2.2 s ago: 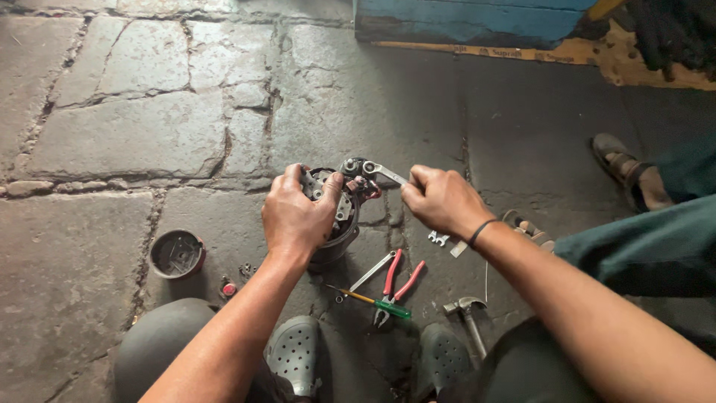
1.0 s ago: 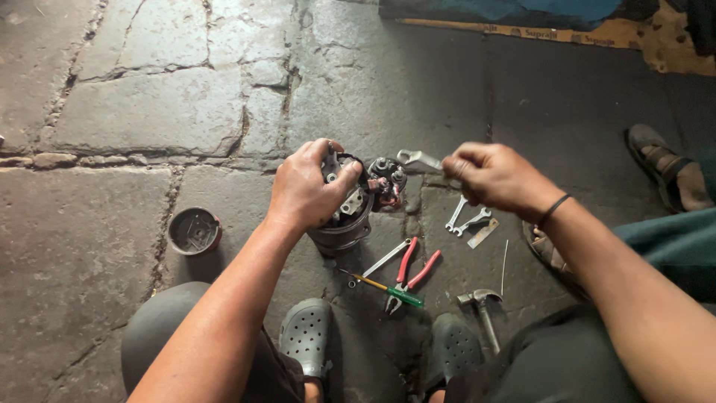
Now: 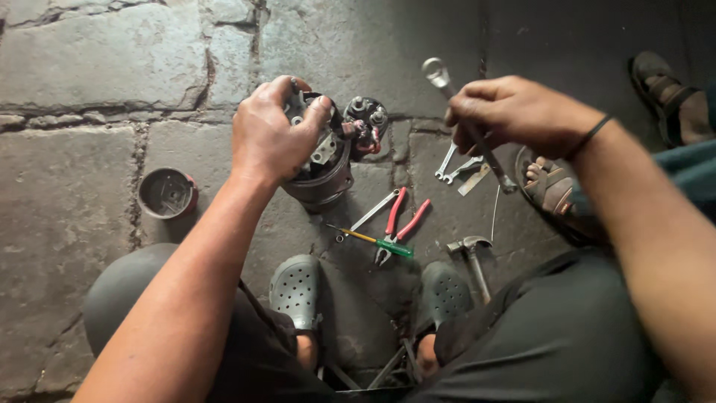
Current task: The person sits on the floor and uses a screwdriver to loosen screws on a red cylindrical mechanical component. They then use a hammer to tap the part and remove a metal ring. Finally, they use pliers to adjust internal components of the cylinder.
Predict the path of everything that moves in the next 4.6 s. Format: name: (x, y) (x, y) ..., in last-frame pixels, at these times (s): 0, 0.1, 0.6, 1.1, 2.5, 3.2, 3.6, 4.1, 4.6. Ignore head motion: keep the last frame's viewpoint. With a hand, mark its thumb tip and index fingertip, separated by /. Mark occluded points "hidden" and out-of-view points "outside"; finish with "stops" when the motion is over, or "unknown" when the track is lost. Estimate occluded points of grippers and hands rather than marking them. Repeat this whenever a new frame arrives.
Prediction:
long silver ring spanner: (470, 125) (490, 131) (489, 173) (487, 215) stops
red-handled pliers: (395, 232) (395, 232) (395, 232) (395, 232) (480, 142) (439, 126) (432, 128) (440, 111) (469, 55)
left hand: (326, 101)/(304, 91) (328, 101)/(306, 92) (324, 102)/(304, 89) (324, 103)/(304, 90) (335, 88)/(297, 71) (339, 91)/(303, 75) (338, 90)/(305, 78) (340, 92)/(304, 77) (418, 116)/(409, 50)
right hand: (457, 103)/(453, 124) (480, 102)/(473, 119) (450, 211)/(451, 195) (415, 231)/(408, 220) (474, 162)/(450, 150) (449, 148)/(449, 109) (445, 160)/(452, 98) (448, 117)/(431, 90) (447, 62)/(427, 15)

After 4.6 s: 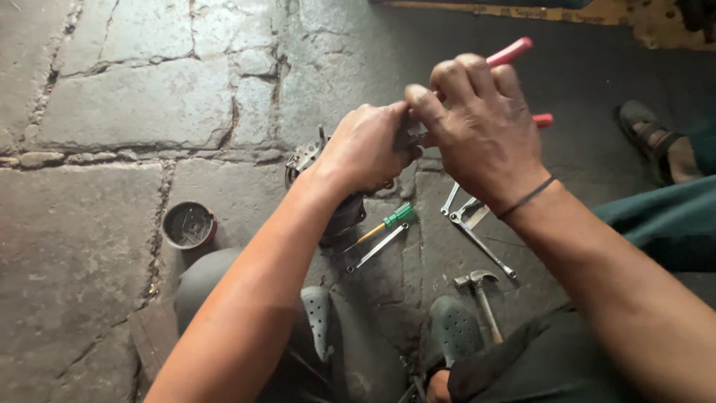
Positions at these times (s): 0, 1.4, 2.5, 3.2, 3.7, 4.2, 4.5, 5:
red-handled pliers: (459, 110) (415, 116) (410, 115) (409, 73) (414, 82) (406, 82) (395, 80) (448, 145)
left hand: (417, 159)/(408, 106) (421, 163)/(416, 129) (407, 170)/(407, 132) (453, 142)/(460, 19) (460, 99)/(435, 47) (443, 63)/(405, 41) (432, 58)/(397, 26) (444, 161)/(438, 132)
right hand: (440, 118)/(423, 83) (449, 115)/(412, 22) (416, 88)/(428, 19) (406, 86)/(415, 40) (403, 92)/(406, 52) (388, 96)/(379, 55) (393, 92)/(383, 31) (527, 114)/(500, 99)

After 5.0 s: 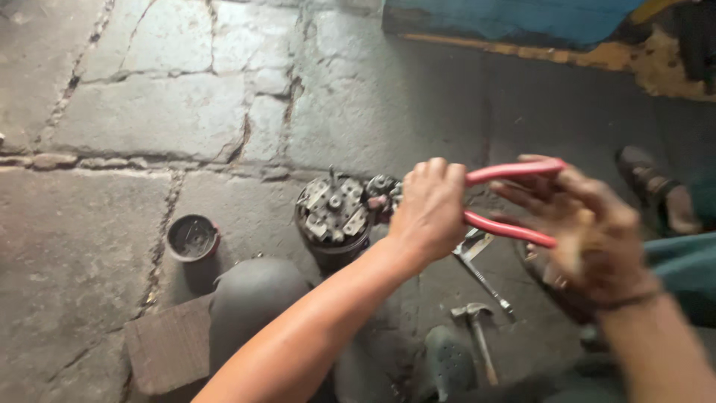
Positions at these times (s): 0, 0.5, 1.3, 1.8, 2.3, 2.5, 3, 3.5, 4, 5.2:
red-handled pliers: (475, 199) (481, 219) (507, 202) (470, 220) (539, 202) (453, 243) (459, 261) (541, 233) (557, 236) (522, 261)
left hand: (464, 205)/(460, 176) (473, 209)/(479, 193) (355, 159)/(350, 160) (351, 160)/(348, 162) (353, 160)/(350, 162) (356, 159)/(354, 161) (364, 153)/(361, 151) stops
right hand: (558, 179)/(529, 157) (499, 258)/(507, 201) (495, 217)/(499, 199) (494, 246)/(488, 216) (500, 223)/(511, 205) (466, 259)/(457, 244) (464, 287)/(467, 284) (495, 257)/(500, 243) (499, 252)/(521, 233) (484, 256)/(506, 234)

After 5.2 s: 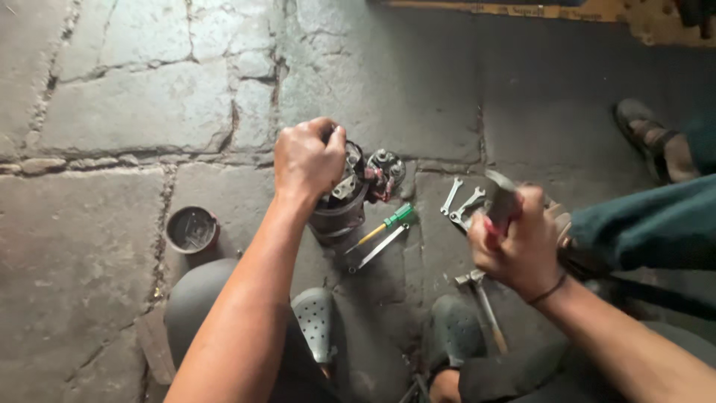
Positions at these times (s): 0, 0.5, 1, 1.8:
red-handled pliers: (499, 215) (464, 205) (431, 235) (533, 80)
left hand: (340, 122)/(337, 121) (347, 129)/(336, 127) (404, 150)/(408, 139) (400, 152)/(406, 119)
right hand: (465, 215)/(484, 191) (455, 235)/(473, 232) (423, 263)/(453, 248) (591, 75)/(605, 53)

